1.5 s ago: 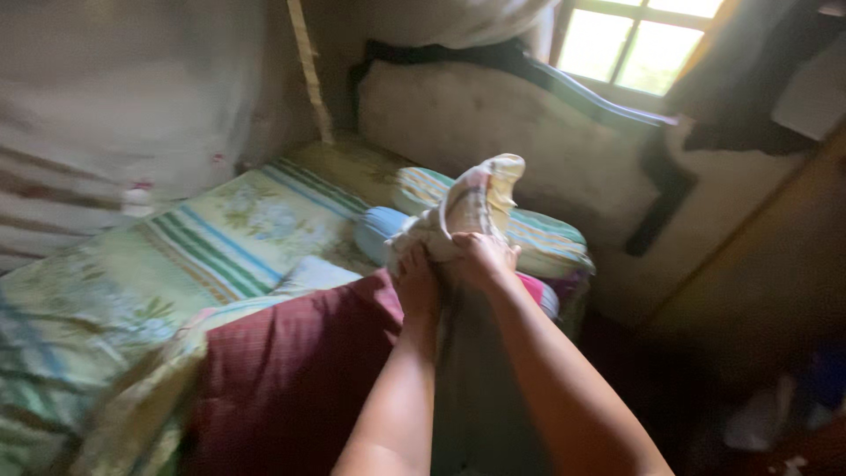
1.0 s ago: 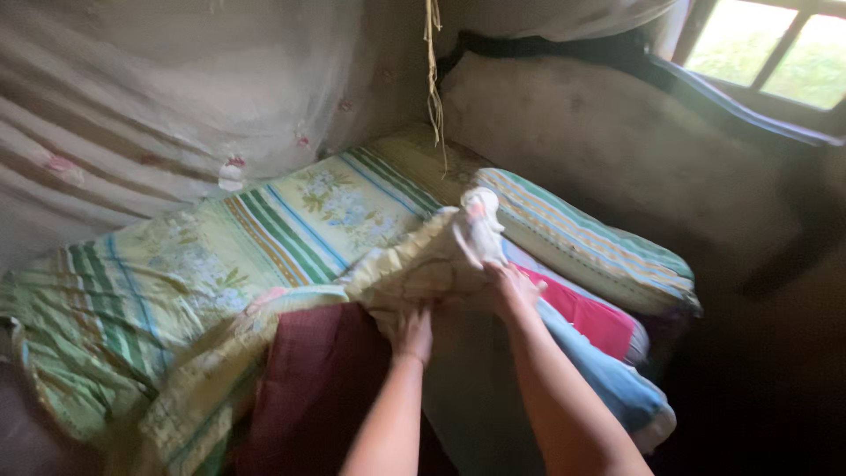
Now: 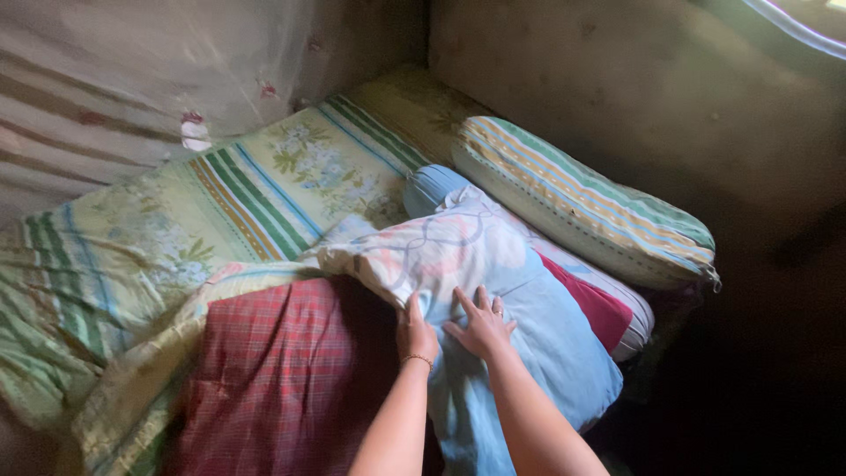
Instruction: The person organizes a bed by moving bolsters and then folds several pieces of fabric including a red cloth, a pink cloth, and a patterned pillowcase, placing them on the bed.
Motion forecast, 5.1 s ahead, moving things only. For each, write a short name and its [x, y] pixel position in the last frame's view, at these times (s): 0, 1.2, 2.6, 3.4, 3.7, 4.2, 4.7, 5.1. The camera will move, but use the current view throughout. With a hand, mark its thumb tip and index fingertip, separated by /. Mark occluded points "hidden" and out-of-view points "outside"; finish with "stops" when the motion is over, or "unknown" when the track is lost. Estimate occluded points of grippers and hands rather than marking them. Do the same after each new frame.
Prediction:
light blue ruffled pillow: [489, 317] [383, 356] [350, 298] [357, 299] stops
left hand: [421, 322]/[414, 287] [336, 301]/[321, 280] [429, 311]/[419, 286] outside/[574, 457] outside outside outside outside
right hand: [445, 329]/[457, 288] [349, 301]/[360, 275] [466, 346]/[487, 327] outside outside outside outside outside

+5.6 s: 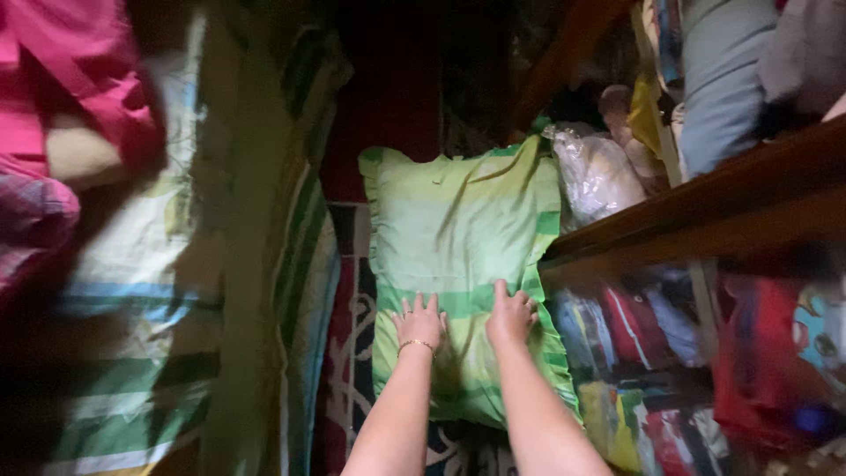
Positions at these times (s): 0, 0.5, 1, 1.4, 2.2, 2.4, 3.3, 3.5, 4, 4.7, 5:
green striped ruffled pillow: [463, 284] [451, 292] [417, 290] [369, 340] [385, 396] [378, 401] hidden hidden hidden outside outside
left hand: [444, 316]/[433, 294] [412, 332]/[402, 304] [395, 347]/[380, 316] [347, 384]/[342, 340] [348, 396]/[331, 354] [315, 383]/[297, 324] unknown
right hand: [501, 312]/[501, 284] [478, 310]/[478, 300] [419, 297]/[419, 290] [385, 321]/[385, 314] [355, 404]/[352, 384] [288, 451]/[279, 393] unknown

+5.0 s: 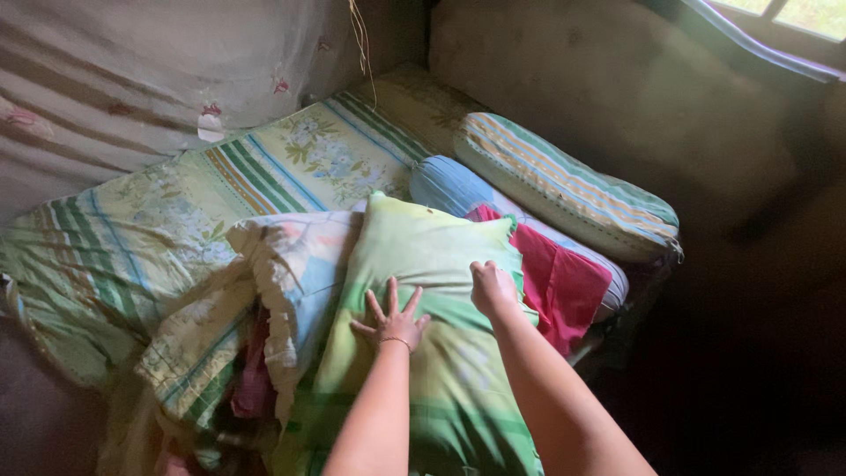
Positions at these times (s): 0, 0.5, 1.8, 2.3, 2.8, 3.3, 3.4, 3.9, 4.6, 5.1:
green striped ruffled pillow: [430, 331] [427, 322] [443, 297] [441, 300] [440, 309] [448, 293] [447, 295] [460, 284] [425, 271] [412, 285]
left hand: [427, 318]/[419, 286] [439, 313]/[419, 268] [447, 312]/[431, 271] [448, 316]/[432, 275] [442, 312]/[432, 273] [435, 280]/[414, 253] [429, 271]/[406, 248] [433, 259]/[412, 260] [364, 230]/[349, 251] [389, 262]/[349, 245]
right hand: [484, 284]/[478, 278] [456, 300]/[454, 271] [459, 308]/[456, 275] [463, 311]/[457, 282] [469, 311]/[464, 279] [469, 283]/[479, 263] [479, 281]/[491, 266] [483, 273]/[495, 267] [435, 218]/[431, 200] [419, 268]/[416, 241]

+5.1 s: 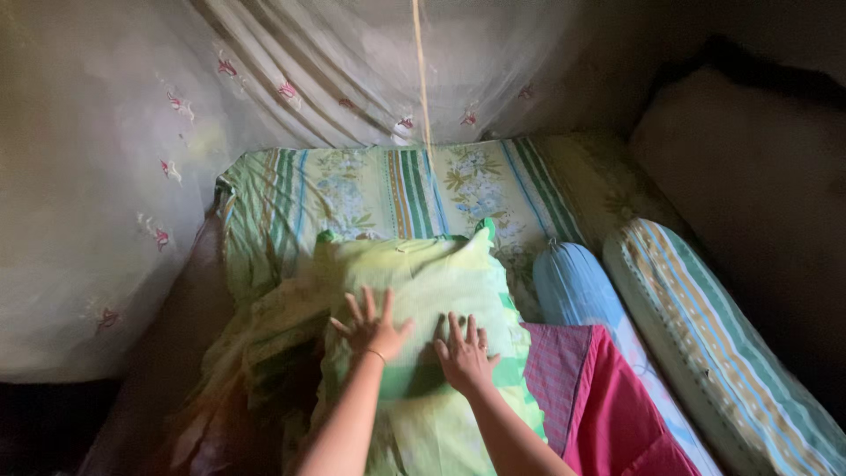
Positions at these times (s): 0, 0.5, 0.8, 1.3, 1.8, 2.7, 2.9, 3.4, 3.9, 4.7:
green striped ruffled pillow: [423, 357] [420, 335] [420, 334] [428, 347] [422, 345] [422, 333] [394, 316] [404, 324] [403, 326] [417, 335]
left hand: [414, 322]/[389, 287] [419, 333]/[390, 292] [419, 328]/[391, 288] [369, 296]/[339, 283] [398, 296]/[360, 292] [401, 249]/[379, 257] [435, 233]/[412, 226] [441, 285]/[426, 261] [404, 290]/[376, 271] [402, 311]/[379, 290]
right hand: [438, 345]/[454, 315] [429, 343]/[449, 316] [431, 339]/[450, 313] [495, 317]/[522, 309] [476, 307]/[476, 325] [477, 306]/[484, 326] [476, 325]/[472, 346] [469, 360]/[481, 388] [451, 289]/[471, 268] [439, 307]/[462, 282]

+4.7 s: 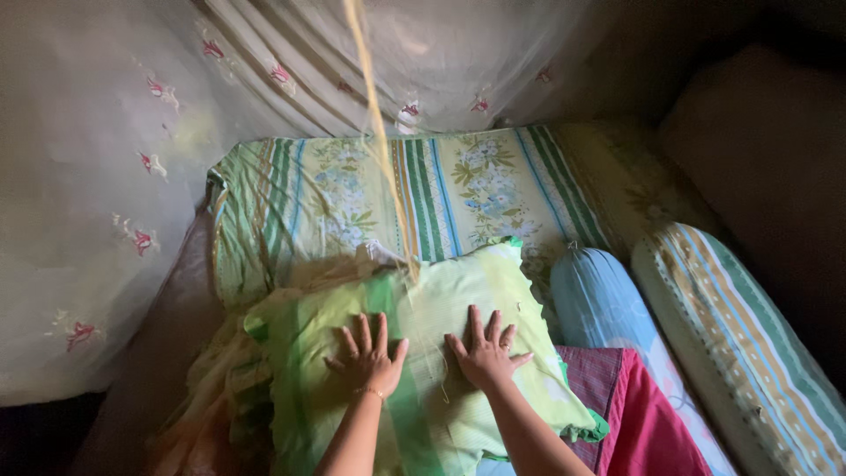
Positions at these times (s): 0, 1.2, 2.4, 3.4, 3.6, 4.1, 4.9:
green striped ruffled pillow: [423, 370] [411, 365] [415, 363] [406, 358] [410, 356] [417, 362] [414, 370]
left hand: [406, 342]/[380, 316] [427, 367]/[403, 337] [415, 311]/[394, 287] [410, 314]/[391, 289] [418, 314]/[396, 290] [429, 321]/[413, 293] [423, 331]/[402, 306]
right hand: [448, 339]/[475, 309] [433, 377]/[448, 335] [425, 313]/[440, 283] [440, 331]/[465, 295] [443, 335]/[466, 299] [445, 337]/[467, 301] [440, 337]/[449, 305]

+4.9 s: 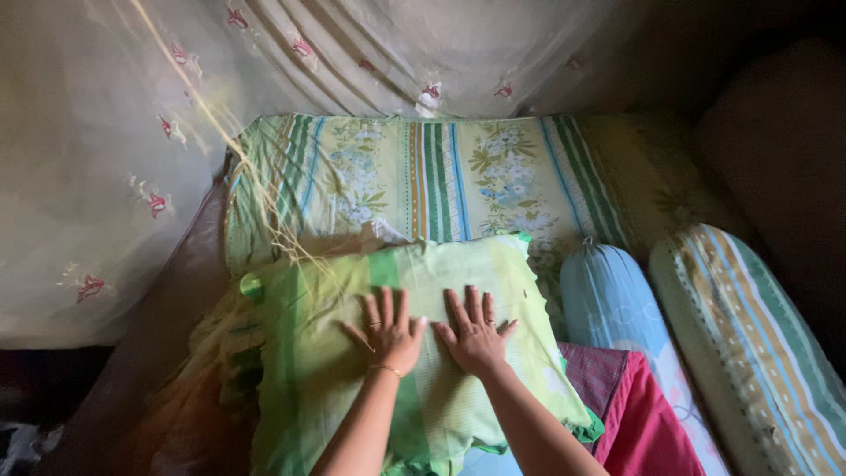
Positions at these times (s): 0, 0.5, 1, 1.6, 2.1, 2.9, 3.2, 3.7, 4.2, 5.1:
green striped ruffled pillow: [410, 357] [413, 342] [400, 336] [435, 349] [431, 356] [442, 354] [441, 357] [439, 354] [445, 275] [445, 320]
left hand: [423, 319]/[404, 291] [362, 316]/[337, 295] [288, 325]/[264, 353] [354, 287]/[327, 301] [395, 278]/[361, 251] [436, 301]/[421, 274] [372, 273]/[345, 258] [366, 272]/[321, 268] [346, 233]/[324, 231] [307, 321]/[270, 316]
right hand: [440, 326]/[452, 293] [499, 318]/[523, 290] [517, 307]/[532, 314] [566, 333]/[579, 360] [545, 334]/[577, 318] [474, 320]/[491, 293] [570, 319]/[600, 315] [553, 333]/[586, 330] [583, 288]/[631, 273] [417, 302]/[433, 246]

